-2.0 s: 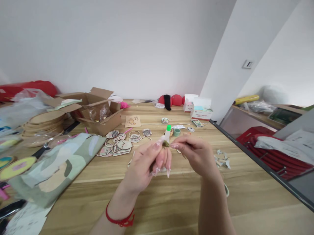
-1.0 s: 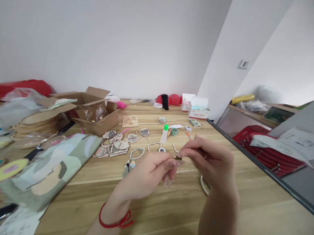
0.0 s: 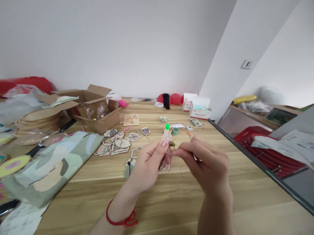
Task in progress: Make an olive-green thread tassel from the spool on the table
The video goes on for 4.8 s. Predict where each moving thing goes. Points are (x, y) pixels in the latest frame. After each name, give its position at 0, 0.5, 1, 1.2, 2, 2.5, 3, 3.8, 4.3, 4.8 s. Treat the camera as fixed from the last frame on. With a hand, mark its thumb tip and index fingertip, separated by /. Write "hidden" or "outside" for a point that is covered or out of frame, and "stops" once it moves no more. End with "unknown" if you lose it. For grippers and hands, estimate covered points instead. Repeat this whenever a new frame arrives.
olive-green thread bundle: (172, 146) (164, 142) (169, 141) (167, 143) (174, 154) (177, 174) (172, 168) (175, 169) (171, 157) (162, 144)
left hand: (167, 140)/(167, 164) (159, 134)/(158, 162) (163, 139)/(162, 159) (160, 139)/(158, 162) (169, 144)/(161, 173) (177, 179)/(166, 192) (174, 176)/(165, 190) (172, 180)/(169, 194) (167, 158)/(163, 182) (158, 147)/(170, 157)
right hand: (176, 150)/(179, 156) (178, 162)/(182, 174) (176, 163)/(173, 175) (178, 167)/(174, 180) (183, 159)/(182, 173) (172, 156)/(172, 165) (184, 162)/(181, 169) (197, 184)/(188, 189) (192, 177)/(179, 175) (174, 171)/(167, 176)

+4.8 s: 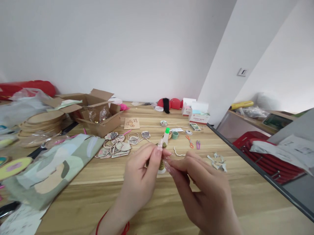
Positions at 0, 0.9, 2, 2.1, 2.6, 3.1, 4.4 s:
olive-green thread bundle: (163, 146) (157, 149) (159, 149) (158, 149) (167, 155) (170, 165) (160, 141)
left hand: (159, 149)/(171, 158) (161, 151)/(171, 161) (153, 148)/(161, 163) (150, 147)/(155, 168) (159, 146)/(158, 171) (164, 149)/(156, 176) (155, 140)/(159, 158)
right hand: (174, 171)/(168, 175) (167, 169)/(160, 176) (176, 166)/(176, 178) (173, 166)/(173, 179) (170, 178)/(177, 197) (171, 175)/(174, 191) (173, 154)/(168, 148)

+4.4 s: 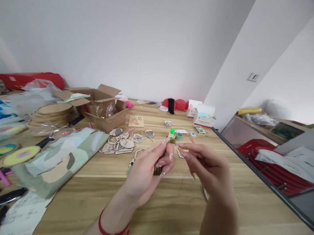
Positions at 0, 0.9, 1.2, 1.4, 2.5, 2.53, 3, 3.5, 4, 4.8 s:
olive-green thread bundle: (172, 142) (172, 142) (169, 143) (168, 143) (187, 166) (187, 166) (187, 163) (179, 151) (177, 147) (180, 149)
left hand: (166, 140)/(171, 159) (165, 141)/(170, 163) (165, 141)/(166, 165) (162, 141)/(163, 163) (184, 173)/(180, 183) (184, 173)/(180, 182) (184, 176)/(184, 180) (177, 165)/(177, 174) (177, 157)/(174, 173) (177, 156)/(179, 170)
right hand: (183, 156)/(178, 149) (186, 158)/(178, 149) (181, 160)/(173, 150) (183, 160)/(173, 150) (189, 154)/(187, 156) (189, 154)/(187, 156) (192, 156)/(189, 158) (190, 160)/(185, 163) (191, 164)/(184, 164) (191, 162)/(185, 159)

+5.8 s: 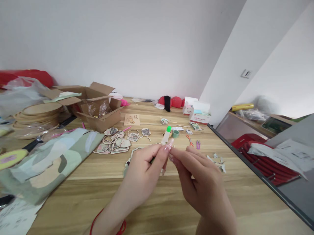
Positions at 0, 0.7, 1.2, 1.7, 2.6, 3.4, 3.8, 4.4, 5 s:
olive-green thread bundle: (153, 159) (168, 146) (168, 152) (170, 144) (173, 144) (167, 148) (159, 156) (159, 149) (148, 169)
left hand: (169, 145)/(162, 169) (161, 141)/(161, 172) (158, 139)/(179, 170) (164, 143)/(174, 149) (162, 145)/(181, 155) (155, 133)/(158, 136) (171, 150)/(167, 155) (158, 135)/(161, 140) (164, 140)/(165, 138)
right hand: (178, 160)/(166, 161) (168, 149)/(160, 144) (182, 139)/(178, 139) (183, 133)/(180, 137) (181, 132)/(185, 146) (175, 136)/(170, 135) (165, 146)/(163, 143) (162, 144)/(159, 142) (159, 144)/(155, 147)

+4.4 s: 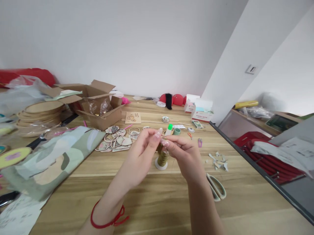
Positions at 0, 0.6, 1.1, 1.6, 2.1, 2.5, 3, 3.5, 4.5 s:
olive-green thread bundle: (160, 148) (149, 167) (158, 155) (154, 160) (153, 160) (150, 160) (155, 164) (154, 168) (157, 159)
left hand: (159, 133)/(162, 138) (166, 138)/(167, 136) (165, 134)/(175, 137) (167, 137)/(173, 144) (163, 135)/(164, 143) (161, 135)/(164, 144) (157, 136)/(161, 144) (155, 136)/(157, 144) (167, 136)/(170, 149)
right hand: (163, 142)/(161, 141) (160, 142)/(156, 145) (166, 141)/(161, 138) (162, 143)/(161, 149) (160, 143)/(160, 144) (166, 148)/(166, 156) (169, 142)/(170, 167) (173, 141)/(177, 163) (164, 138)/(170, 156)

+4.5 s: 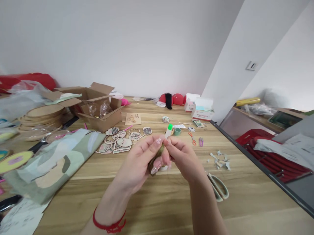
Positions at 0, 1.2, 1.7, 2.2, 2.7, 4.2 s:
olive-green thread bundle: (155, 161) (160, 159) (153, 150) (150, 151) (159, 149) (170, 147)
left hand: (164, 137)/(167, 150) (154, 139)/(161, 146) (147, 133)/(150, 141) (151, 134)/(153, 140) (159, 140)/(162, 143) (156, 133)/(161, 138)
right hand: (162, 139)/(169, 157) (142, 140)/(138, 151) (148, 145)/(148, 149) (167, 138)/(164, 138) (153, 156)/(151, 149) (164, 144)/(159, 139)

